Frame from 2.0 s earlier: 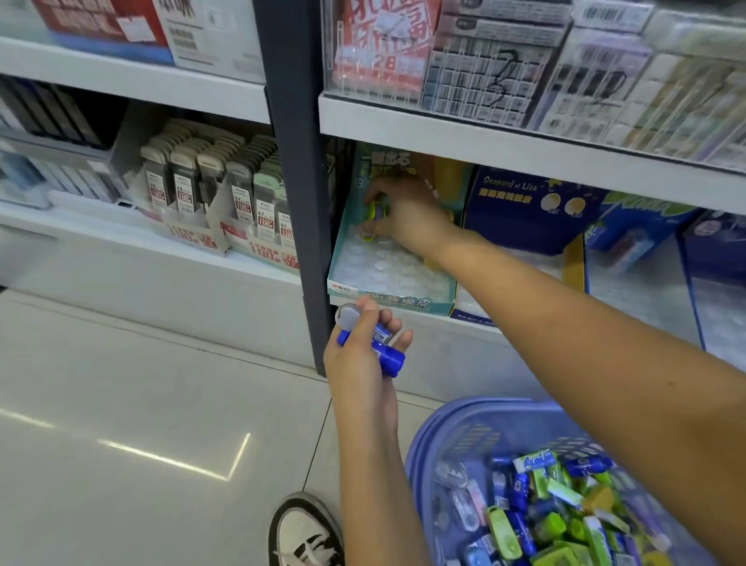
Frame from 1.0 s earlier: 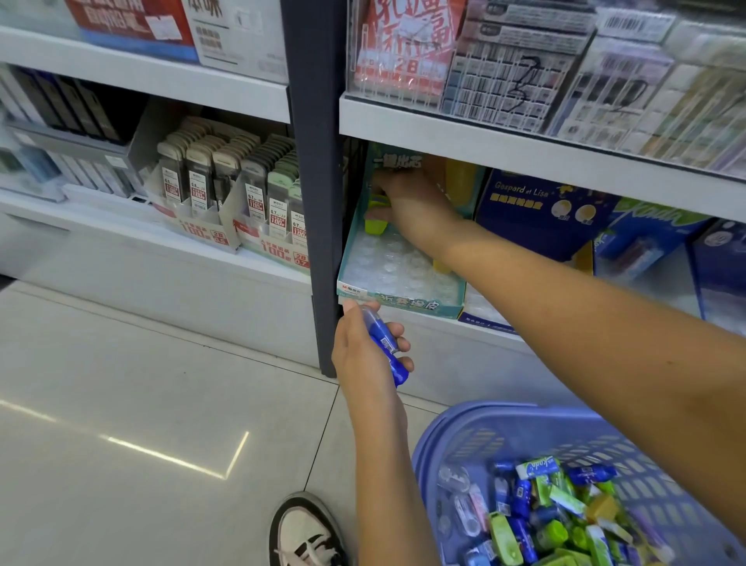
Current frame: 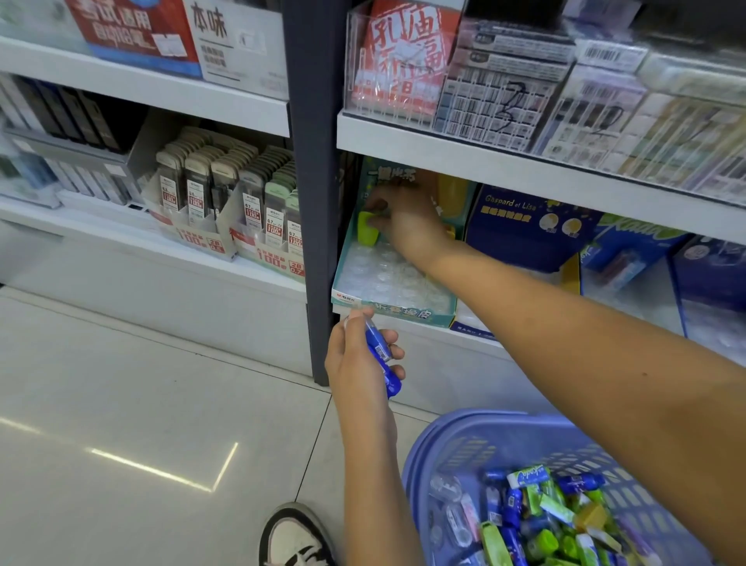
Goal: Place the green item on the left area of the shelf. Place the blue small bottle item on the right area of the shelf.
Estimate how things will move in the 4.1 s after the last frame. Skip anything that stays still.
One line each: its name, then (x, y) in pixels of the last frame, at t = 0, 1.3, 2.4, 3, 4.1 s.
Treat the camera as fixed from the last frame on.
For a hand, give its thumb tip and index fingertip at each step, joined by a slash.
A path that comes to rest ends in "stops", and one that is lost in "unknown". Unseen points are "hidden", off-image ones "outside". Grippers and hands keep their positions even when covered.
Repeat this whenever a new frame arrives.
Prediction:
translucent gray-blue eraser case: hidden (607, 352) (487, 246) (480, 247) (479, 251)
small blue bottle: (381, 358) (548, 393) (495, 353) (500, 341) outside
left hand: (361, 311)/(378, 308) (544, 312)/(607, 364) (497, 333)/(504, 321) (503, 332)/(508, 319) outside
right hand: (372, 219)/(370, 206) (607, 338)/(584, 323) (489, 245)/(485, 232) (488, 240)/(487, 241) outside

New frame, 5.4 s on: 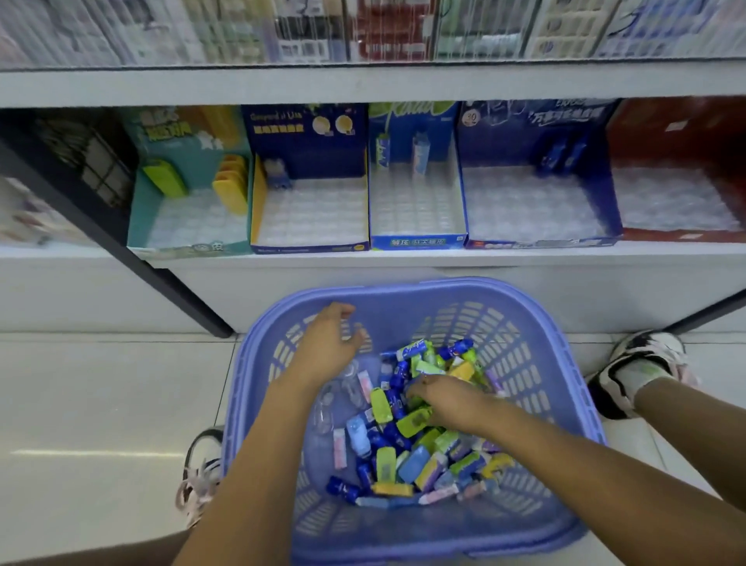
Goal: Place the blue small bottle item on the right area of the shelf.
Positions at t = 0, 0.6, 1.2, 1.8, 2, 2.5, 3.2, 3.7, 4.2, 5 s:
lime green eraser case: hidden hidden (393, 343) (443, 253) (409, 229) (268, 183) (179, 178) (184, 181) (133, 179) (133, 179)
lime green eraser case: hidden hidden hidden hidden hidden (217, 239) (156, 261) (153, 259) (145, 249) (159, 191)
lime green eraser case: hidden hidden hidden hidden hidden (204, 259) (143, 278) (139, 277) (127, 274) (129, 285)
lime green eraser case: hidden hidden hidden hidden hidden (188, 271) (132, 293) (128, 296) (119, 294) (123, 300)
left hand: (362, 329)/(351, 306) (388, 398)/(361, 378) (376, 348)/(385, 360) (381, 279)/(395, 283) (391, 278)/(410, 274) (221, 240)/(236, 235) (162, 263)/(162, 251) (166, 270)/(158, 260) (158, 263)/(132, 270) (123, 273)/(141, 274)
right hand: (432, 416)/(409, 391) (428, 442)/(407, 417) (391, 344)/(389, 350) (412, 245)/(406, 260) (387, 215)/(371, 232) (273, 190)/(275, 154) (190, 168)/(190, 161) (201, 168)/(202, 154) (158, 179)/(152, 160) (154, 179)/(151, 171)

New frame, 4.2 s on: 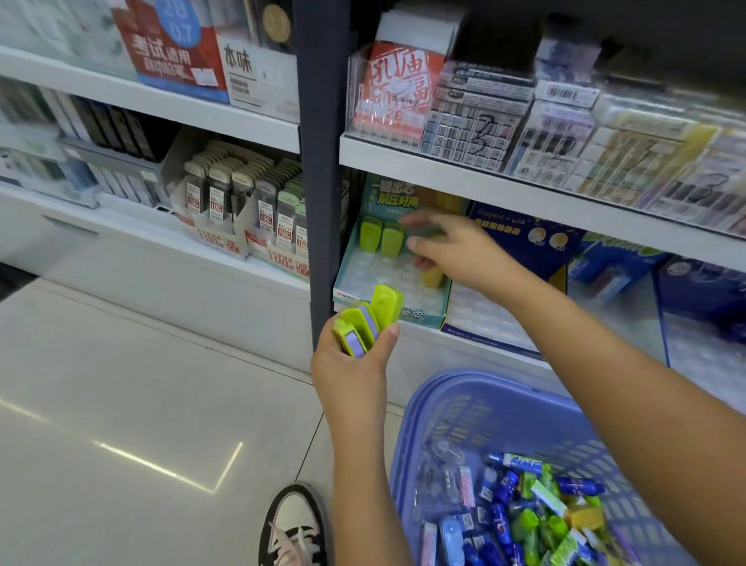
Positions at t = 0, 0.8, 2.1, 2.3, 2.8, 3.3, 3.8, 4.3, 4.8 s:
lime green eraser case: (386, 306) (365, 243) stops
lime green eraser case: (365, 324) (341, 329) (381, 304) (393, 244) (388, 246) stops
lime green eraser case: (351, 341) (331, 342) (351, 334) (355, 343) (349, 337) (355, 335) (360, 332) (357, 318) (369, 290)
left hand: (394, 323)/(373, 323) (344, 318)/(350, 320) (367, 308)/(385, 307) (349, 308)/(375, 322) (341, 331)/(365, 313) (355, 319)/(373, 319) (360, 318)/(375, 309) (342, 309)/(370, 306) (369, 290)/(365, 282)
right hand: (406, 245)/(398, 225) (370, 234)/(364, 225) (387, 300)/(372, 279) (397, 243)/(398, 224) (397, 237)/(395, 230) (397, 235)/(391, 223) (392, 231)/(396, 225) (405, 242)/(396, 229) (369, 276)/(366, 264)

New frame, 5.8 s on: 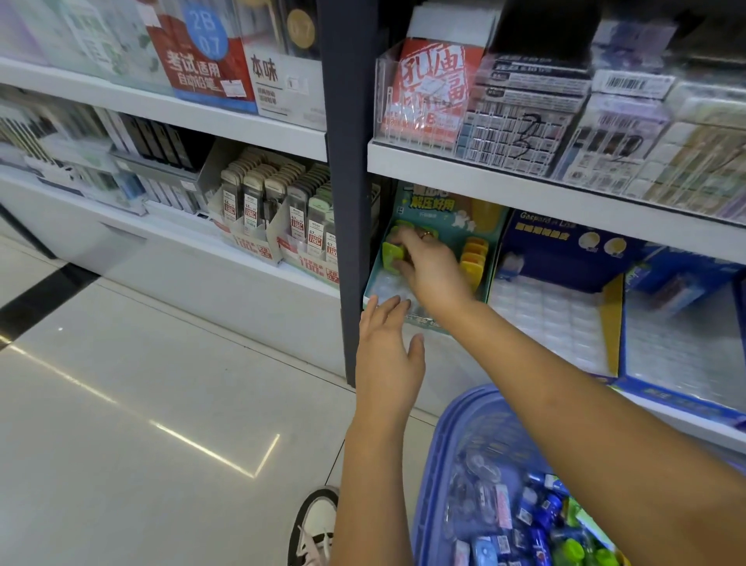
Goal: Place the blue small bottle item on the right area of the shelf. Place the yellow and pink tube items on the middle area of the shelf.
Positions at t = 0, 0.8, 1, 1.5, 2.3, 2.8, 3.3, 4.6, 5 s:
small blue bottle: hidden hidden hidden hidden hidden (619, 539) outside outside outside
small blue bottle: hidden hidden hidden hidden hidden (582, 515) (680, 524) outside outside
left hand: (415, 327)/(406, 289) (429, 332)/(433, 307) (519, 398)/(526, 402) outside/(484, 531) (542, 538)/(506, 510) (606, 504)/(621, 533) outside outside outside
right hand: (399, 261)/(392, 239) (431, 290)/(421, 261) (533, 453)/(527, 433) outside/(515, 526) outside/(516, 565) (667, 548)/(650, 538) outside outside outside

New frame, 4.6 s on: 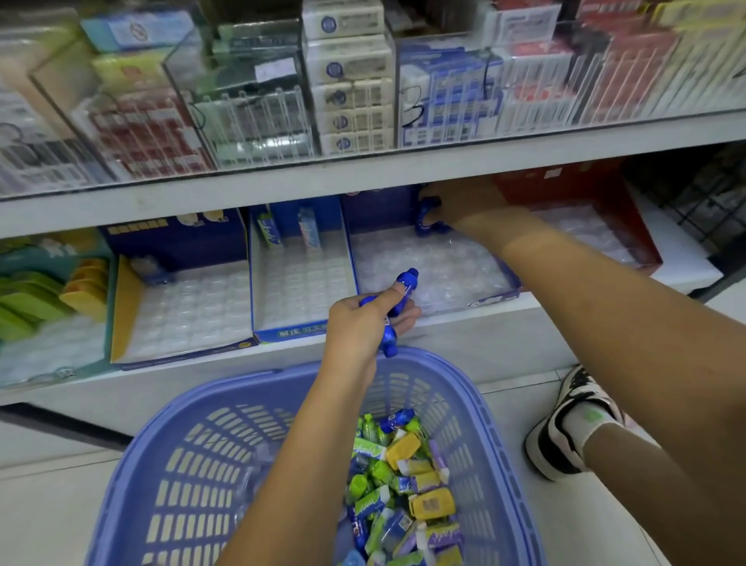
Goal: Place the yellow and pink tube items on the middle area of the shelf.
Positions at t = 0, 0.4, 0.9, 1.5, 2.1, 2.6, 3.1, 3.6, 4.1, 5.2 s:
small blue bottle: (403, 289) (402, 272) (487, 208) (472, 223) stops
small blue bottle: (384, 333) (390, 330) (401, 330) (401, 311) (391, 260) (450, 219) (451, 226) stops
left hand: (402, 286)/(405, 300) (403, 277)/(402, 267) (398, 276)/(415, 291) (395, 287)/(419, 276) (385, 245)/(374, 233) (432, 315)/(420, 274) (435, 317)/(424, 277) (347, 526)/(350, 508) (381, 511)/(378, 492) (361, 451)/(379, 471)
right hand: (425, 217)/(423, 198) (414, 226)/(422, 237) (492, 215)/(485, 193) (476, 229)/(466, 200) (408, 259)/(404, 261) (454, 215)/(449, 209) (454, 220)/(452, 212) (395, 471)/(379, 459) (409, 498)/(408, 479) (392, 451)/(390, 424)

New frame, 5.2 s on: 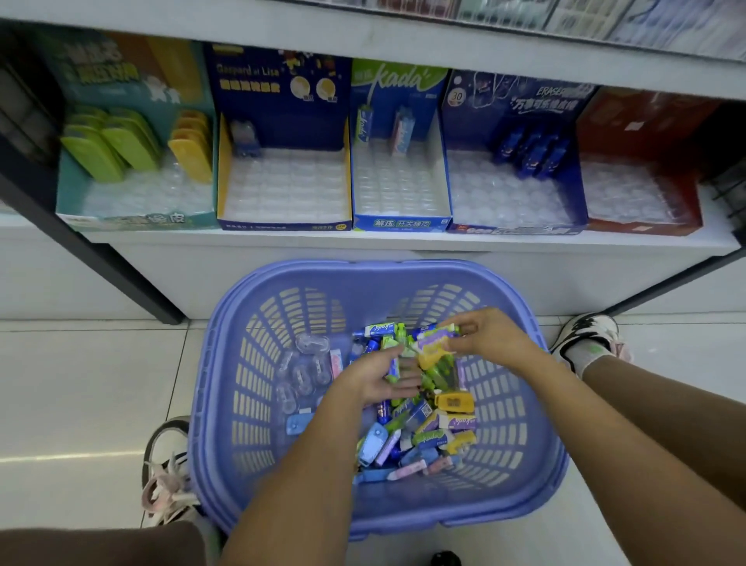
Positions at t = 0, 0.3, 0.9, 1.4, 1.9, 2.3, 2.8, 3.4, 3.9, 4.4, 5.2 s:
blue and green sleeved eraser: hidden (422, 295) (344, 236) (322, 115) (368, 121) (367, 132) stops
yellow and purple sleeved eraser: (436, 336) (405, 296) (315, 217) (223, 205) (294, 210) (310, 207) (313, 191) (371, 213) (439, 109) (425, 113) (423, 112)
yellow and purple sleeved eraser: hidden hidden (326, 259) (243, 232) (305, 237) (317, 236) (328, 223) (365, 240) (392, 231) (398, 237) (390, 199)
blue and green sleeved eraser: (392, 362) (386, 309) (292, 252) (199, 227) (271, 231) (283, 230) (287, 221) (325, 215) (367, 228) (372, 229) (366, 198)
left hand: (405, 347)/(418, 365) (378, 277)/(414, 275) (294, 211)/(324, 211) (219, 195)/(225, 185) (295, 211)/(299, 193) (306, 209)/(313, 191) (310, 196)/(305, 171) (355, 199)/(367, 186) (377, 194)/(395, 202) (391, 208)/(399, 207) (389, 188)/(398, 169)
right hand: (443, 345)/(440, 326) (408, 322)/(430, 304) (358, 221)/(357, 234) (330, 109)/(327, 111) (372, 112)/(371, 114) (365, 131)/(362, 125) (346, 224)/(346, 190) (379, 240)/(366, 202) (453, 106)/(444, 120) (425, 98)/(426, 98) (386, 219)/(390, 210)

